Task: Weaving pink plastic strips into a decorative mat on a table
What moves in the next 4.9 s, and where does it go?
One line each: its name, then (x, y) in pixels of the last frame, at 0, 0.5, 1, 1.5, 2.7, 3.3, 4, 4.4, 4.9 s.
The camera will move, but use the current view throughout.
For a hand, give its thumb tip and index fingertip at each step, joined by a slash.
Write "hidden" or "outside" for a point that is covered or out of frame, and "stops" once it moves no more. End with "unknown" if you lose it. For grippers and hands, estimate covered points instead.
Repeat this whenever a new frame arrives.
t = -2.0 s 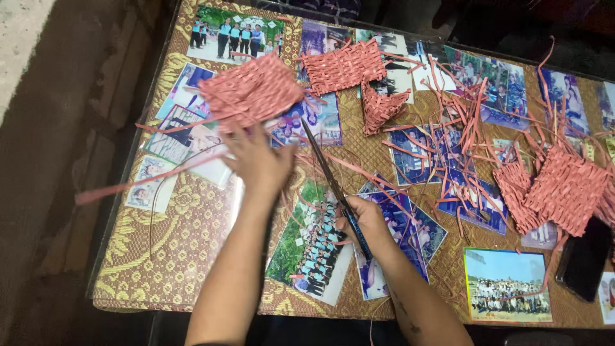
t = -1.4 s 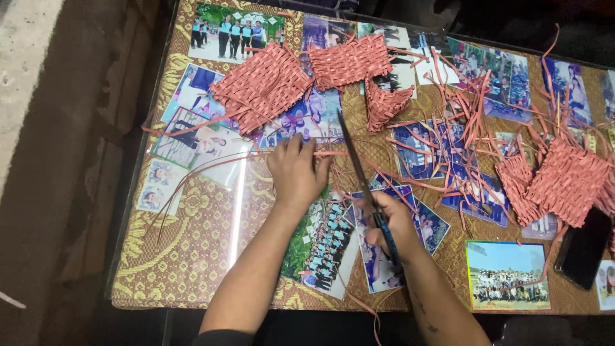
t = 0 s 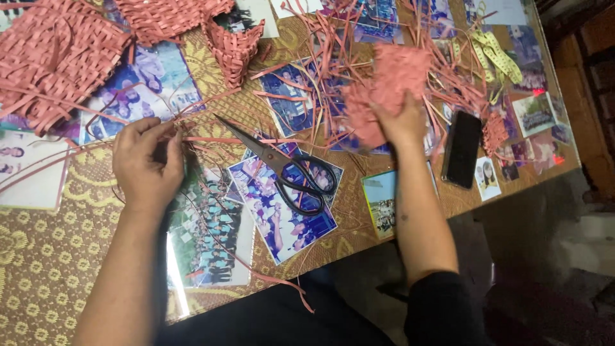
black-handled scissors: (279, 161) (279, 161) (279, 161) (289, 151) (393, 87) (372, 88) stops
stack of small pink woven mats: (392, 86) (367, 84) stops
pair of long pink strips: (125, 141) (119, 141) (81, 158) hidden (91, 218) (52, 234) (66, 223) (108, 214) (131, 208)
bunch of thin pink offcuts: hidden hidden hidden (158, 174) (158, 174) (144, 164) (245, 101) (261, 104) (261, 104)
left hand: (177, 133)/(170, 124) (180, 135)/(174, 128) (117, 141)/(94, 117) (30, 153)/(35, 148) (17, 169)/(30, 163) outside outside (61, 160)/(58, 154) (107, 174)/(12, 139)
right hand: (371, 102)/(407, 89) (425, 93)/(441, 88) (296, 219)/(324, 154) (309, 189)/(349, 133) (381, 107)/(390, 102) (134, 222)/(108, 221) (245, 48)/(237, 52) (184, 185)/(186, 152) (176, 241)/(171, 217)

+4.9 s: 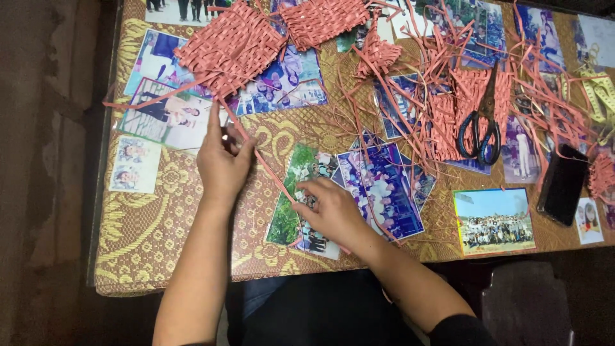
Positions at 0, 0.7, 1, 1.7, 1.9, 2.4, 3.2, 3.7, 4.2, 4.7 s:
pair of long pink strips: (269, 171) (275, 177) (282, 193) (277, 195) (277, 192) (276, 194) (280, 196) (279, 186) (282, 189) (282, 194)
left hand: (256, 142)/(214, 102) (294, 210)/(281, 181) (297, 211)/(280, 184) (285, 210)/(281, 190) (287, 209)/(282, 190) (286, 212)/(281, 191) (292, 222)/(294, 200) (291, 223)/(295, 200) (293, 222)/(297, 202) (300, 223)/(298, 202)
right hand: (294, 206)/(295, 186) (297, 267)/(300, 242) (291, 260)/(294, 241) (293, 234)/(282, 224) (295, 242)/(289, 235) (305, 268)/(301, 257) (304, 236)/(298, 238) (369, 213)/(372, 196) (375, 222)/(364, 204) (365, 222)/(366, 213)

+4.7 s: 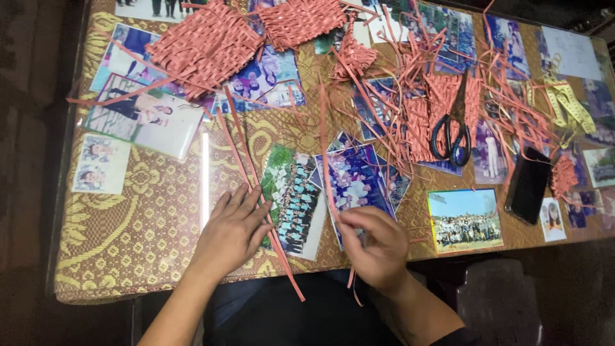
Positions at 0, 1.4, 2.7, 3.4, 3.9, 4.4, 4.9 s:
pink plastic strip: (330, 187) (270, 197) (265, 199) (264, 195) stops
pink plastic strip: hidden hidden hidden (354, 114) (476, 71) hidden hidden
right hand: (337, 224)/(338, 215) (285, 232)/(279, 215) (349, 80)/(342, 80) (348, 142)/(345, 145) (511, 4)/(509, 36) (443, 120)/(441, 117) (398, 143)/(399, 143)

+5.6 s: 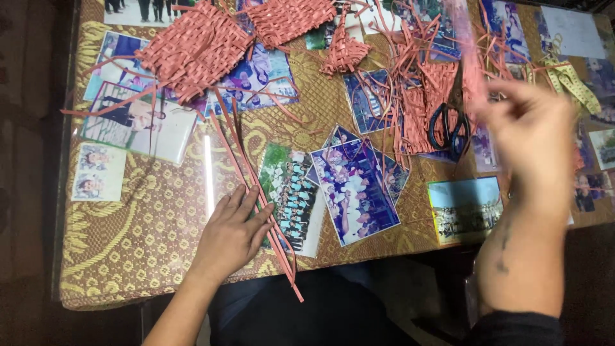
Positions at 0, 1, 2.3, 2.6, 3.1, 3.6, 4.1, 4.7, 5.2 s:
pink plastic strip: (471, 72) (270, 191) (272, 201) (270, 198) (274, 201) (275, 203) (274, 197) stops
pink plastic strip: hidden hidden hidden hidden (273, 100) (273, 100) (273, 100) (257, 78) (316, 59)
right hand: (469, 106)/(480, 84) (279, 202)/(275, 196) (207, 105)/(199, 102) (304, 185)/(298, 185) (288, 219)/(279, 218) (289, 233)/(278, 220) (303, 236)/(277, 227) (250, 90)/(256, 95) (331, 102)/(325, 104)

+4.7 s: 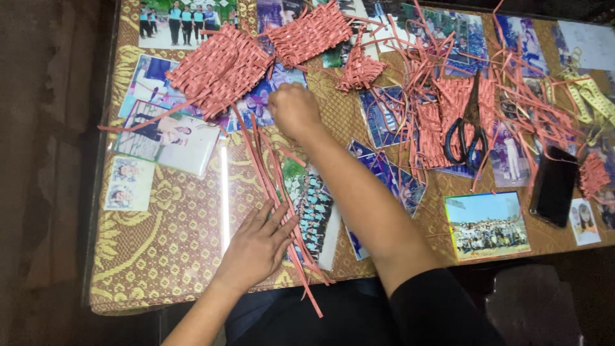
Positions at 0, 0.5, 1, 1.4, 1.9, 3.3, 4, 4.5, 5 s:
pink plastic strip: (276, 96) (333, 81) (305, 202) (293, 201) (293, 195) (292, 193) (292, 192) (290, 192) (286, 193)
pink plastic strip: hidden hidden hidden hidden hidden (486, 127) (466, 131) (450, 78) hidden
right hand: (268, 107)/(274, 111) (347, 120)/(341, 122) (317, 241)/(313, 222) (305, 244)/(300, 223) (318, 237)/(317, 218) (492, 161)/(495, 154) (473, 153)/(475, 153) (441, 99)/(441, 92) (415, 61)/(411, 60)

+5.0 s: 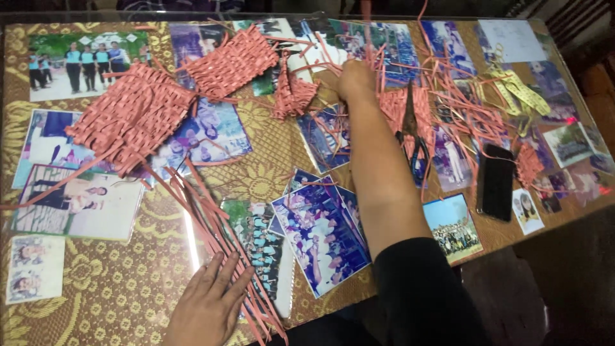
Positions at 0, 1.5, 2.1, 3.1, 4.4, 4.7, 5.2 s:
pink plastic strip: (366, 43) (404, 203) (463, 157) hidden hidden hidden hidden
right hand: (352, 75)/(348, 73) (403, 144)/(386, 140) (461, 176)/(472, 151) (279, 181)/(278, 178) (395, 98)/(397, 96) (401, 101)/(401, 93) (341, 137)/(369, 138)

